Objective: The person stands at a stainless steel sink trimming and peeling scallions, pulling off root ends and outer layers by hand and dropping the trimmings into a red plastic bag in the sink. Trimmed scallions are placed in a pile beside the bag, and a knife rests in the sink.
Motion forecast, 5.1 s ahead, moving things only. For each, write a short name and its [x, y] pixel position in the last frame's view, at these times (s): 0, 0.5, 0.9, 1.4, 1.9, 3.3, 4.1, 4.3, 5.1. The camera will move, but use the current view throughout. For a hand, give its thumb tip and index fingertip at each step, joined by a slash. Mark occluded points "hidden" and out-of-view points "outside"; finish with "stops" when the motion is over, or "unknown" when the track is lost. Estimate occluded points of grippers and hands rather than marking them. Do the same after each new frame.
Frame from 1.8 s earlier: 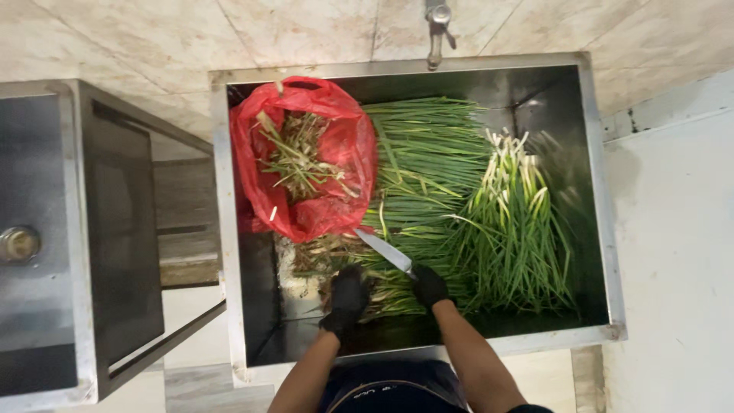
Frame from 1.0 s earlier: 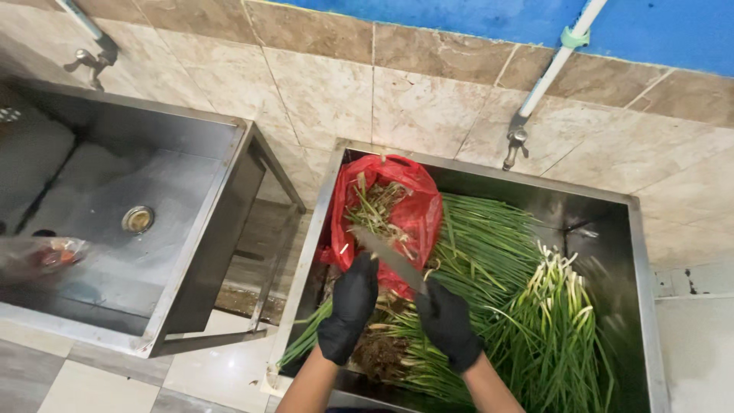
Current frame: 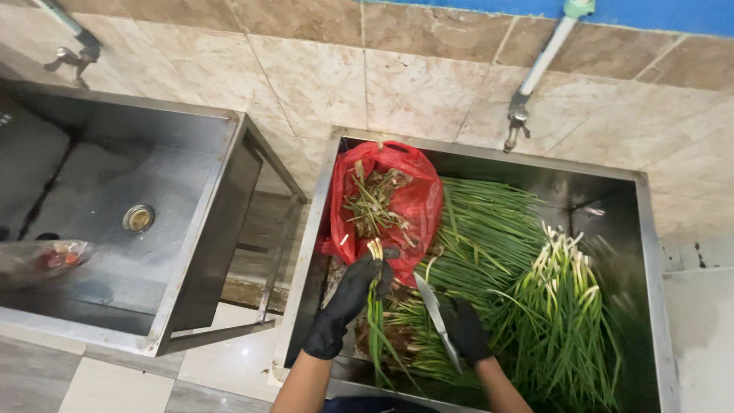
small bunch of thin scallions: [375, 301] [386, 290] [379, 260] [385, 250] [398, 245] [353, 248] [350, 248] [346, 272] [346, 295]
left hand: [376, 263]/[394, 257] [382, 259]/[398, 255] [366, 239]/[379, 233] [372, 241]/[381, 239] [399, 239]/[400, 226] [336, 215]/[348, 213] [346, 226]/[353, 230] [349, 248]/[356, 255] [355, 269]/[361, 261]
right hand: [437, 300]/[446, 289] [391, 237]/[393, 242] [385, 257]/[401, 235] [397, 241]/[396, 240] [408, 223]/[400, 227] [398, 187]/[386, 204] [381, 225]/[384, 220] [431, 146]/[421, 156] [522, 263]/[523, 265]

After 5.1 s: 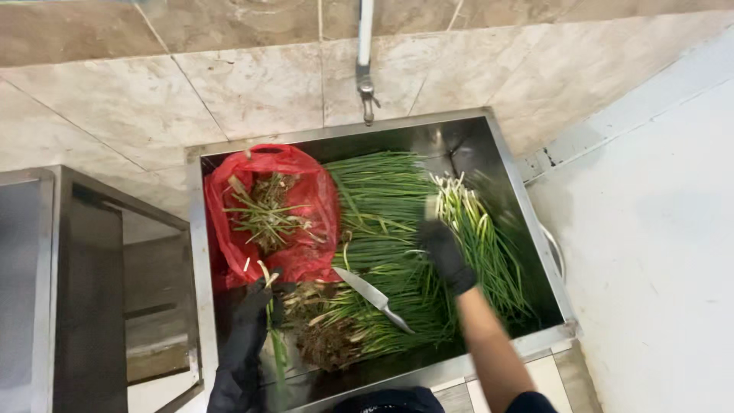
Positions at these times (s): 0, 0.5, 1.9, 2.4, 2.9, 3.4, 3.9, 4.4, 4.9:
small bunch of thin scallions: [273, 319] [307, 276] [352, 219] [335, 242] [310, 246] [262, 284] [248, 316] [264, 264] [252, 257]
left hand: [273, 289]/[277, 277] [301, 252]/[309, 233] [279, 194]/[286, 201] [316, 242]/[332, 223] [314, 254]/[323, 253] [261, 283]/[277, 281] [214, 300]/[230, 303] [233, 232]/[252, 227] [188, 214]/[212, 215]
right hand: [423, 220]/[425, 221] [310, 278]/[304, 268] [353, 208]/[327, 209] [343, 228]/[329, 215] [319, 239]/[318, 235] [307, 159]/[306, 166] [257, 260]/[238, 255] [310, 243]/[270, 284] [341, 269]/[317, 282]

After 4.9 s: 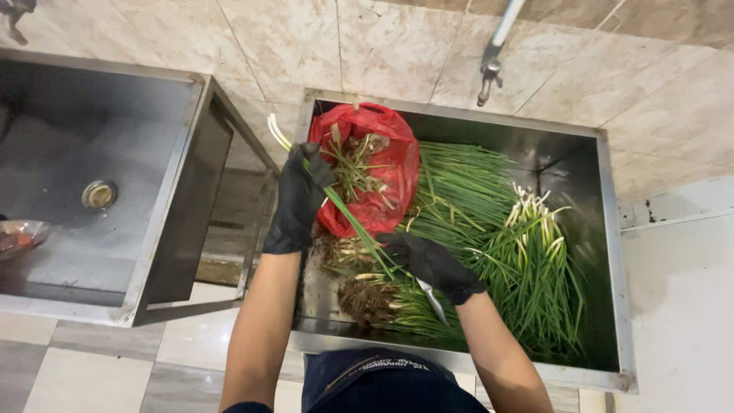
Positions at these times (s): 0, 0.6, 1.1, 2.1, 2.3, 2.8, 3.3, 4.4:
steel kitchen knife: [427, 289] [427, 289] [427, 289] [427, 289] [427, 289] [427, 289] hidden [422, 271]
small bunch of thin scallions: [333, 197] [307, 187] [295, 198] [237, 215] [236, 216] [249, 249] [287, 252] hidden
left hand: [295, 142]/[313, 149] [268, 143]/[288, 144] [252, 157]/[269, 160] [192, 201]/[216, 197] [191, 205]/[212, 200] [220, 234]/[244, 231] [263, 237]/[282, 234] [377, 321]/[373, 297]
right hand: [406, 235]/[379, 241] [375, 251]/[373, 232] [375, 249]/[366, 254] [349, 200]/[360, 176] [347, 225]/[338, 207] [348, 240]/[346, 239] [363, 217]/[363, 208] [424, 299]/[428, 292]

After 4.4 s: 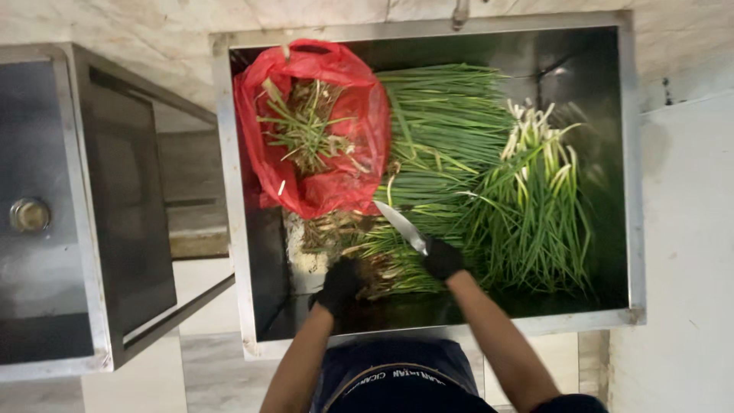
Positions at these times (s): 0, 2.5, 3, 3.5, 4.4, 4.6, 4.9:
steel kitchen knife: [409, 234] hidden [443, 243] [443, 243] [426, 228] [422, 229] [425, 237]
bunch of thick scallions: hidden hidden [444, 208] [344, 233] [245, 267] [227, 296] [216, 302]
left hand: [374, 279]/[366, 254] [177, 230]/[175, 209] [355, 246]/[333, 198] [356, 225]/[345, 191] [235, 232]/[248, 232] [203, 280]/[198, 257] [204, 291]/[201, 269]

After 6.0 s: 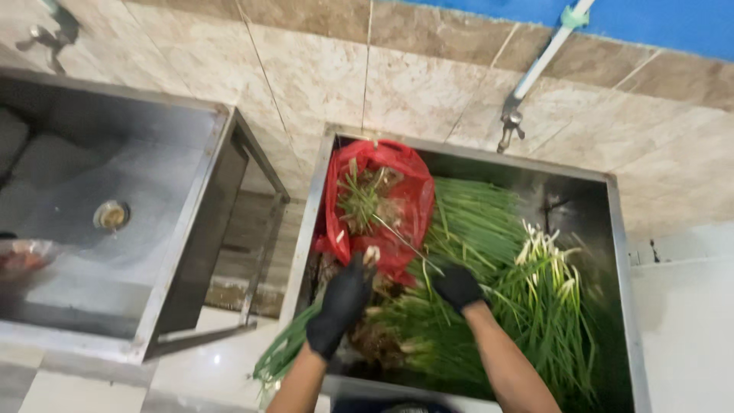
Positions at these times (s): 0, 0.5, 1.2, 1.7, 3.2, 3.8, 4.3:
steel kitchen knife: [416, 250] [428, 326] stops
bunch of thick scallions: [319, 310] [356, 270] [362, 234] [344, 234] [304, 272] [306, 246] [308, 225]
single thick scallion: hidden hidden hidden [425, 213] [350, 229] [319, 226] [326, 205]
left hand: [371, 273]/[365, 257] [365, 228]/[366, 216] [372, 192]/[379, 185] [362, 190]/[367, 178] [349, 246]/[348, 235] [295, 217]/[303, 210] [295, 179]/[303, 172]
right hand: [422, 275]/[432, 285] [415, 291]/[418, 285] [388, 218]/[383, 214] [426, 183]/[405, 184] [480, 127]/[471, 135] [390, 205]/[378, 205] [425, 239]/[387, 253]

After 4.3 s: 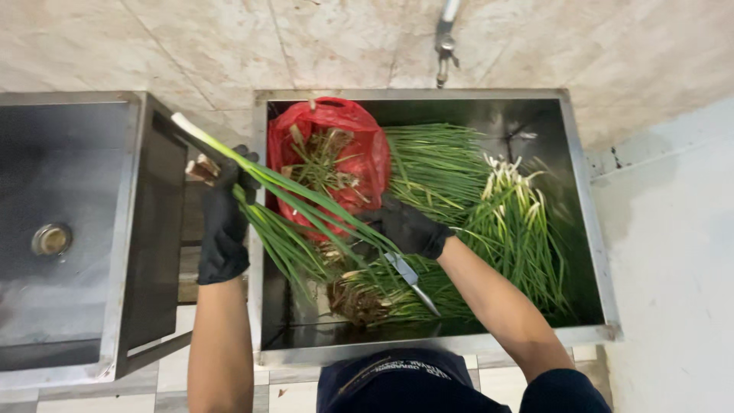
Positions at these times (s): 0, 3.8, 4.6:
bunch of thick scallions: [262, 206] [326, 193] [306, 202]
left hand: [233, 161]/[241, 151] [294, 164]/[302, 150] [301, 160]/[308, 155]
right hand: [383, 196]/[349, 219] [348, 158]/[346, 155] [335, 135]/[329, 133]

